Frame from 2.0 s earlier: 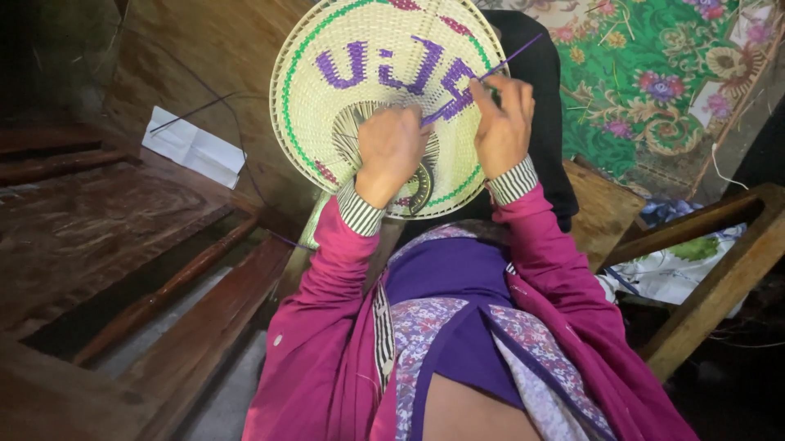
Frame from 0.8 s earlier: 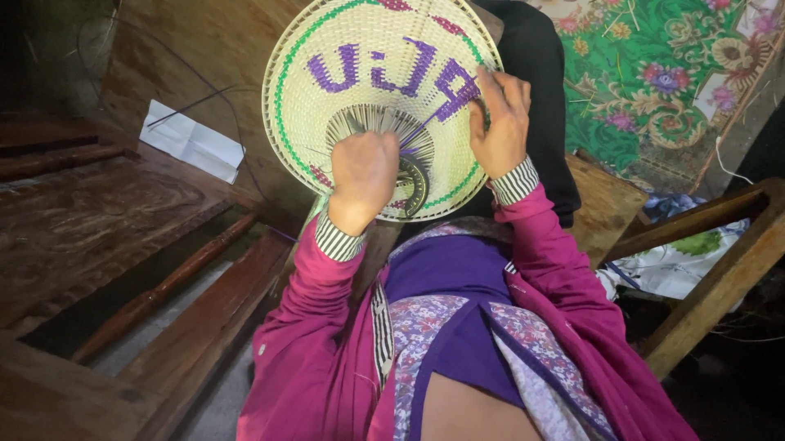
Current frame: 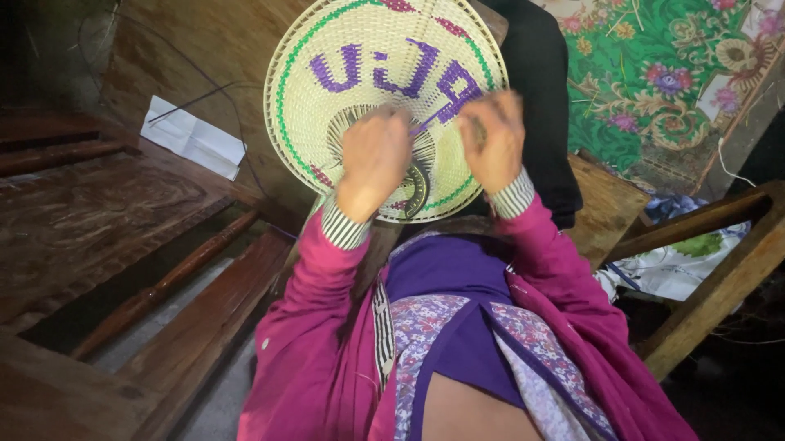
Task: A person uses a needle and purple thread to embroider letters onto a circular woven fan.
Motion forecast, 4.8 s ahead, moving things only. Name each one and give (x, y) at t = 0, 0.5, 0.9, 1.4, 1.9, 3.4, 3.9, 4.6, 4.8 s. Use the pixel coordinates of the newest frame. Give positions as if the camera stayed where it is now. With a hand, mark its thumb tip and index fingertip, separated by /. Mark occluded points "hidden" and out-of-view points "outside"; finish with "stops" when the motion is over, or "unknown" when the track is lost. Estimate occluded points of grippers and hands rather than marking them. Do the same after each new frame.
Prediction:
round woven fan: (386, 104) (384, 105) (380, 103) (380, 104) (376, 107) (378, 106) (378, 105) (386, 109) (363, 101)
curved dark knife: (417, 187) (430, 169) (514, 133) (488, 111) (485, 114) (470, 112) (456, 118) (428, 143) (414, 135)
purple thread: (427, 123) (430, 109) (428, 115) (435, 118) (433, 122) (431, 133) (432, 130) (414, 140) (406, 124)
left hand: (408, 136)/(402, 128) (415, 110)/(408, 117) (428, 123)/(419, 114) (415, 127)/(418, 116) (406, 125)/(428, 103) (401, 138)/(428, 98) (400, 135)/(426, 99) (388, 135)/(384, 132) (376, 125)/(372, 112)
right hand: (457, 118)/(460, 112) (440, 189)/(436, 162) (522, 158)/(516, 126) (499, 136)/(497, 109) (497, 126)/(487, 100) (489, 126)/(478, 96) (482, 137)/(469, 110) (471, 152)/(457, 124) (456, 144)/(439, 118)

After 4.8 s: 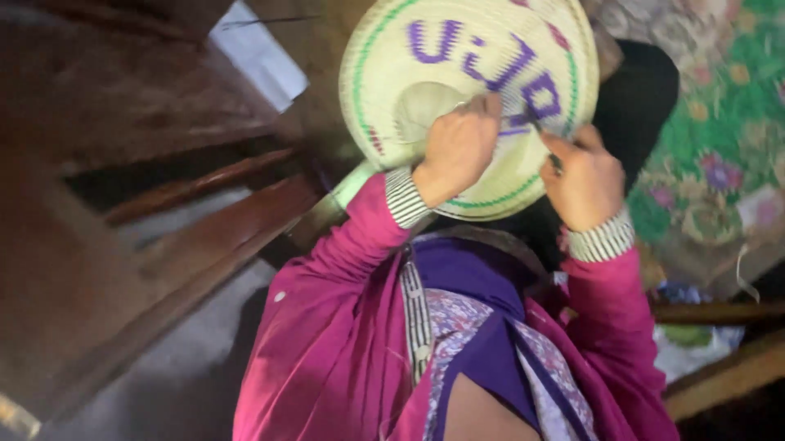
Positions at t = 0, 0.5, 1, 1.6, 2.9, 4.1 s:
round woven fan: (469, 93) (464, 103) (489, 103) (489, 103) (487, 117) (486, 113)
curved dark knife: (546, 142) (549, 148) (491, 132) (473, 183) stops
metal needle: hidden hidden (492, 230) (472, 184) (591, 141) (543, 168)
purple thread: (513, 130) (449, 48) (434, 103) hidden (658, 151) (610, 209)
left hand: (483, 120)/(485, 106) (449, 60)/(451, 30) (411, 38)/(504, 61) (410, 79)/(456, 91) (524, 81)/(524, 76) (531, 104)/(517, 103)
right hand: (551, 167)/(545, 136) (556, 163)/(555, 135) (497, 153)/(512, 125) (495, 201)/(479, 186) (627, 146)/(624, 136) (564, 177)/(573, 179)

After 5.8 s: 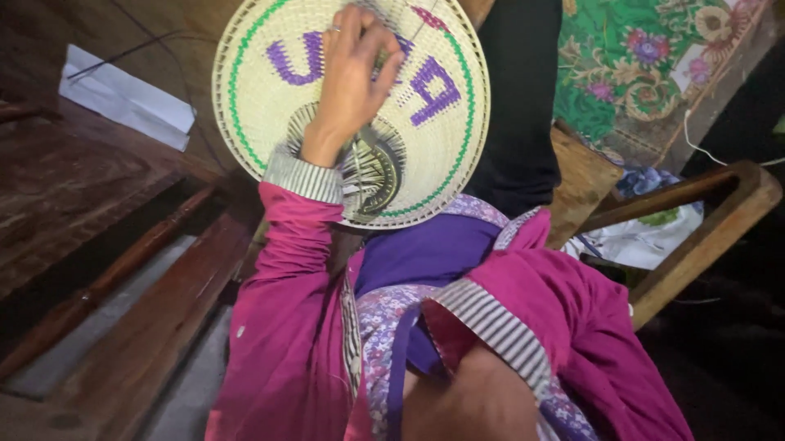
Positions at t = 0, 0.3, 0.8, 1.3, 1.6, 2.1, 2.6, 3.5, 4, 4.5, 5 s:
round woven fan: (351, 96) (332, 89) (332, 89) (336, 95) (305, 80) (324, 58) outside (343, 73) (347, 73) (349, 73) (368, 69)
metal needle: hidden hidden hidden (466, 159) hidden hidden hidden hidden hidden hidden (478, 58)
purple thread: hidden hidden (355, 120) (488, 22) outside hidden hidden outside outside (491, 29) outside
left hand: (401, 54)/(390, 55) (343, 20)/(345, 17) (304, 20)/(305, 15) (377, 32)/outside (399, 35)/outside (407, 31)/outside (431, 19)/outside (428, 44)/(421, 48) (439, 53)/(445, 46) (452, 59)/(443, 55) (404, 36)/(407, 17)
right hand: outside (401, 376)/(400, 372) (376, 168)/(365, 156) (482, 125)/(463, 128) (488, 95)/(474, 93) (483, 69)/(477, 59) (488, 35)/(493, 20) (430, 66)/(428, 55) (458, 65)/(452, 54) (452, 71)/(446, 63) (502, 48)/(502, 42)

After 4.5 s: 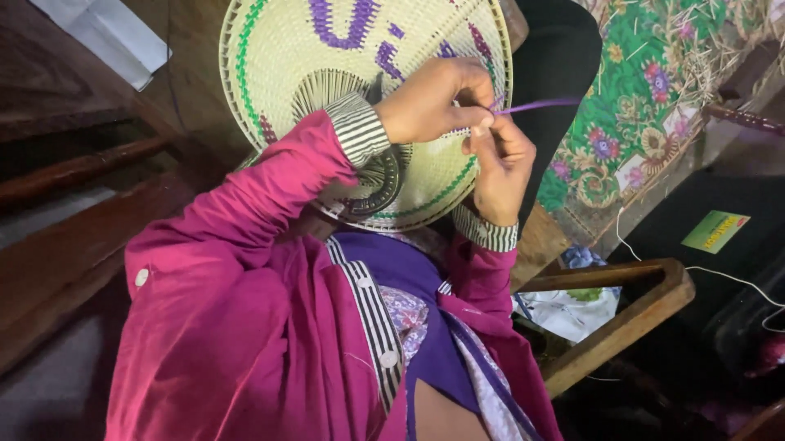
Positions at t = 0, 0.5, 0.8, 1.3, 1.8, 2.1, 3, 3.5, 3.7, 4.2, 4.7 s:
round woven fan: (365, 86) (388, 87) (373, 78) (359, 60) (373, 50) (377, 52) stops
metal needle: hidden (506, 128) (539, 115) (536, 80) (511, 70) (474, 85) (460, 110) (469, 101) stops
purple thread: (530, 107) (564, 46) (643, 115) (636, 83) (600, 46) (559, 104) (564, 101) (567, 100) (591, 60) (527, 35) (542, 37)
left hand: (482, 119)/(475, 112) (446, 78)/(458, 62) (430, 90)/(440, 69) (413, 50)/(417, 36) (424, 95)/(424, 58) (423, 93)/(423, 60) (426, 94)/(432, 73) stops
right hand: (477, 130)/(474, 120) (532, 128)/(533, 122) (581, 116)/(589, 111) (594, 88)/(597, 96) (547, 73)/(555, 78) (517, 107)/(531, 115) (469, 135)/(465, 124) (490, 125)/(479, 116) (490, 118)/(479, 111) (483, 123)/(473, 121) (485, 121)/(473, 119)

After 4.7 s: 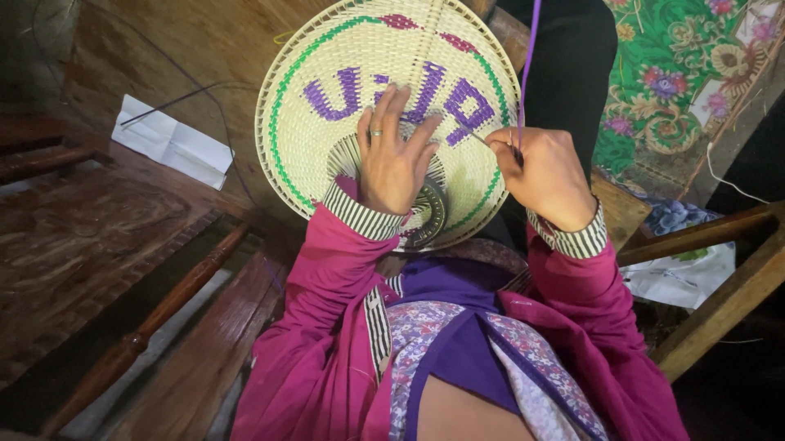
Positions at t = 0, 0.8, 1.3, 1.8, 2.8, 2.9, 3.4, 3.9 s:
round woven fan: (390, 123) (385, 117) (445, 94) (443, 126) (445, 137) (452, 139) (462, 139) (469, 132)
metal needle: (476, 137) (467, 184) (512, 23) (481, 61) (442, 83) (438, 85) (460, 94) hidden
purple thread: (529, 61) (641, 183) (589, 11) (572, 22) (558, 12) (526, 46) (524, 25) (548, 101)
left hand: (439, 141)/(441, 119) (336, 32)/outside (307, 110)/(294, 84) (371, 62)/(367, 32) (426, 117)/(426, 126) (424, 114)/(425, 129) (454, 117)/(442, 132) (439, 141)/(436, 113)
right hand: (501, 150)/(490, 151) (498, 196)/(488, 190) (553, 18)/(543, 19) (522, 44)/(515, 40) (529, 35)/(512, 33) (525, 64)/(505, 21) (464, 61)/(455, 62) (488, 58)/(498, 34)

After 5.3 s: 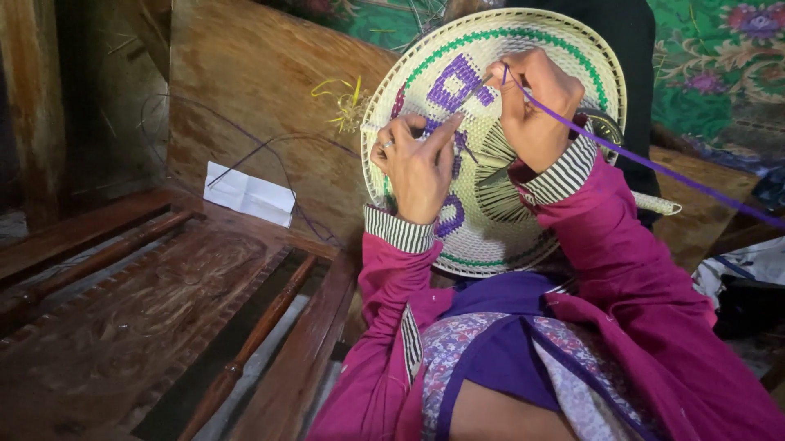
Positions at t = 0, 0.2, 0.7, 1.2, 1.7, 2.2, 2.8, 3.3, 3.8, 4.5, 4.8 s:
metal needle: (471, 96) (472, 94) (474, 93) (480, 78) (479, 88) (481, 81) (482, 73) (485, 70) (486, 66) (477, 66) (480, 64)
purple thread: (613, 149) (572, 159) (592, 159) (565, 112) (509, 55) (473, 118) (457, 102) (510, 20) (508, 12) (493, 21) (475, 17)
left hand: (450, 140)/(457, 117) (451, 140)/(459, 118) (453, 140)/(457, 119) (453, 141)/(458, 120) (454, 140)/(448, 118) (458, 139)/(452, 131) (450, 141)/(454, 118) (444, 149)/(455, 112) (441, 151)/(457, 114) (434, 152)/(450, 113) (432, 156)/(452, 115)
right hand: (495, 65)/(502, 71) (494, 66)/(502, 72) (499, 66)/(504, 71) (495, 48)/(502, 60) (504, 52)/(510, 63) (486, 92)/(483, 87) (507, 40)/(515, 39) (503, 37)/(515, 50) (501, 40)/(509, 40) (492, 44)/(501, 51) (493, 36)/(501, 36)

